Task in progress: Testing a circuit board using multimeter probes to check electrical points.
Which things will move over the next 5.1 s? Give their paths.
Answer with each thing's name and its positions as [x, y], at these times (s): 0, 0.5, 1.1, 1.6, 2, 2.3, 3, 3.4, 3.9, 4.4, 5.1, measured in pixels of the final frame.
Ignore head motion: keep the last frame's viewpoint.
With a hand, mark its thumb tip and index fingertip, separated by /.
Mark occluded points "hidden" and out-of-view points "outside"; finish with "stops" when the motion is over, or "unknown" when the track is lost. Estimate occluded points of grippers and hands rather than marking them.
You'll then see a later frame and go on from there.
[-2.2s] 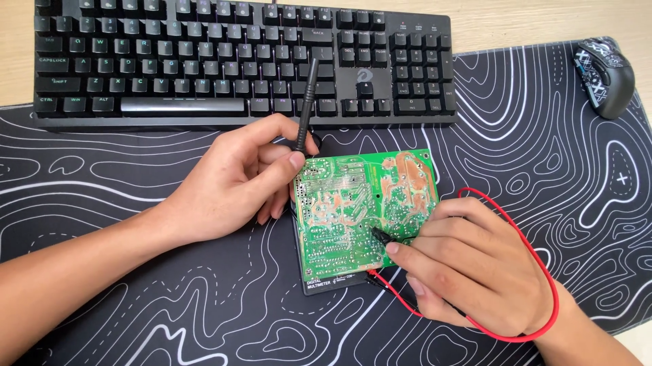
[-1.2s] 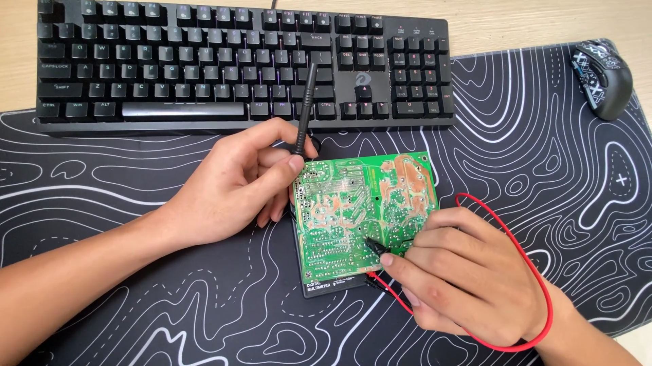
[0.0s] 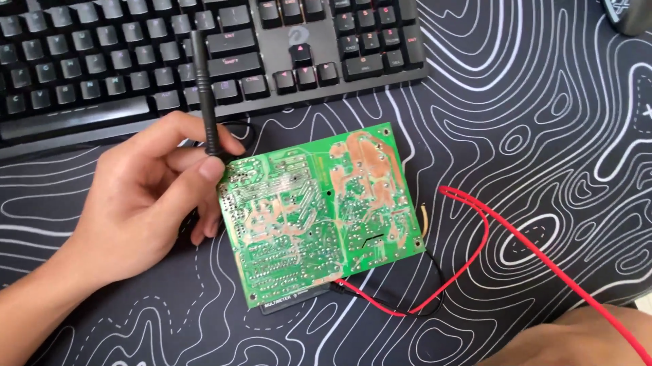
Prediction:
red multimeter probe: hidden hidden [410, 274] [400, 279] [396, 275] [396, 273] [398, 273] [396, 271] [377, 275] [377, 277] [367, 276]
black multimeter probe: [207, 102] [236, 114] [284, 153] [283, 148] stops
left hand: [216, 160]/[232, 152] [239, 173]/[255, 164] [280, 199]/[293, 195] [279, 195]/[292, 192] stops

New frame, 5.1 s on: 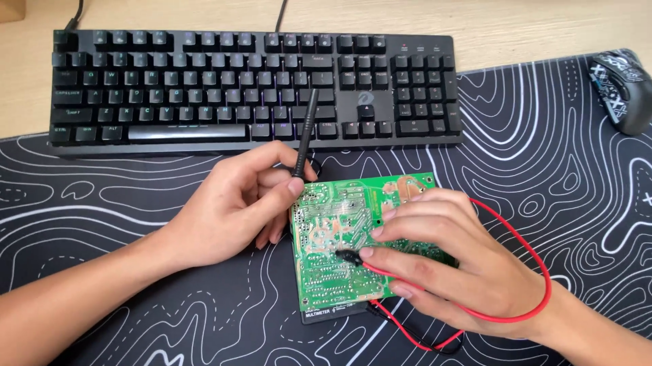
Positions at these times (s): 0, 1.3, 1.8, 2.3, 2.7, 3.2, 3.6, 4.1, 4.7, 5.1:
red multimeter probe: [382, 271] [380, 269] [360, 262] [358, 264] [381, 264] [384, 259] [389, 253] [404, 238] [392, 243] [384, 242]
right hand: [398, 284]/[366, 257] [399, 285]/[370, 257] [387, 291]/[367, 268] [392, 293]/[365, 265] [403, 275]/[365, 253] [404, 268]/[368, 248] [409, 259]/[374, 244] [424, 246]/[389, 230] [414, 258]/[386, 235] [413, 262]/[386, 242]

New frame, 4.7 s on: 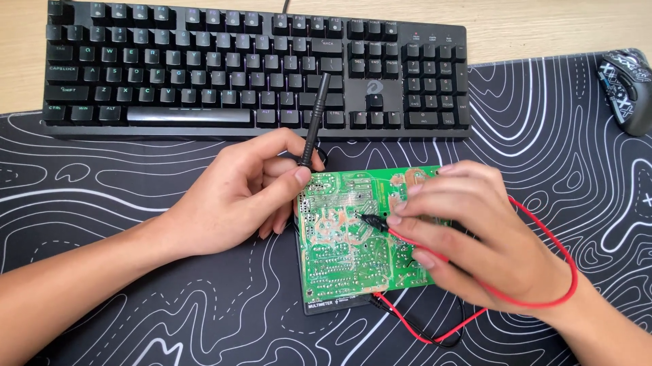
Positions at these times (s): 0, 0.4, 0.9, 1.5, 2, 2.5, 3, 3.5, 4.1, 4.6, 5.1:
red multimeter probe: [399, 236] [391, 235] [382, 231] [386, 235] [388, 236] [390, 236] stops
right hand: [422, 252]/[393, 228] [420, 256]/[392, 236] [412, 255]/[387, 233] [420, 262]/[390, 237] [421, 260]/[392, 237] stops

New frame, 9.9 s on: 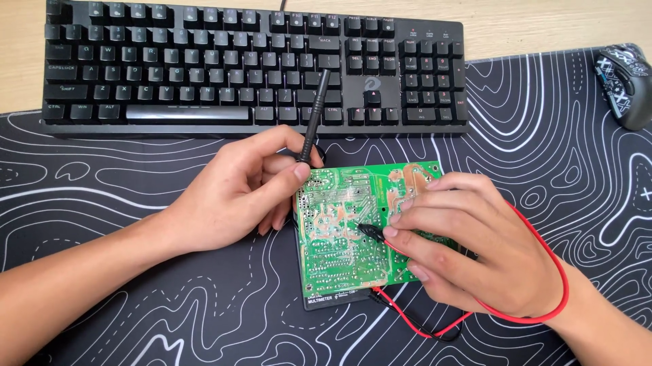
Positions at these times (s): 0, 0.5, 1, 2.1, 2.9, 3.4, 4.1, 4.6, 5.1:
red multimeter probe: [388, 242] [406, 229] [405, 223] [408, 219] [406, 221] [408, 228] [413, 236] [418, 247] [417, 264]
right hand: [419, 265]/[390, 241] [426, 238]/[390, 222] [426, 231]/[389, 216] [426, 222]/[390, 211] [425, 224]/[389, 213] [426, 232]/[388, 222] [429, 240]/[392, 227] [435, 274]/[400, 236] [441, 287]/[401, 257]

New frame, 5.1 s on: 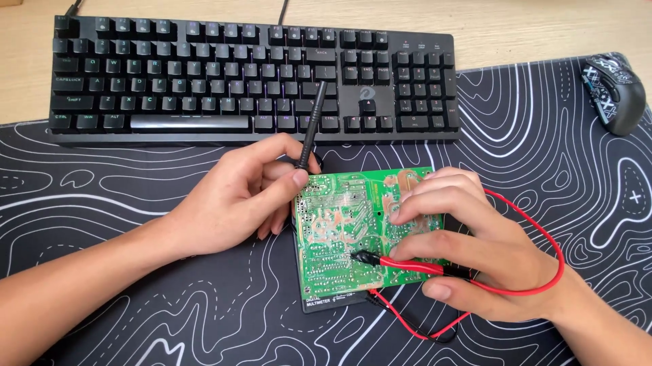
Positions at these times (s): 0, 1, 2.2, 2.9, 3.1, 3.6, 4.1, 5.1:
red multimeter probe: [411, 265] [407, 278] [420, 271] [417, 216] [403, 224] [403, 219] [389, 230] [383, 220]
right hand: [433, 288]/[396, 260] [435, 283]/[387, 276] [423, 289]/[418, 268] [446, 221]/[429, 205] [431, 237]/[409, 217] [430, 236]/[411, 211] [415, 247]/[397, 223] [414, 232]/[390, 213]

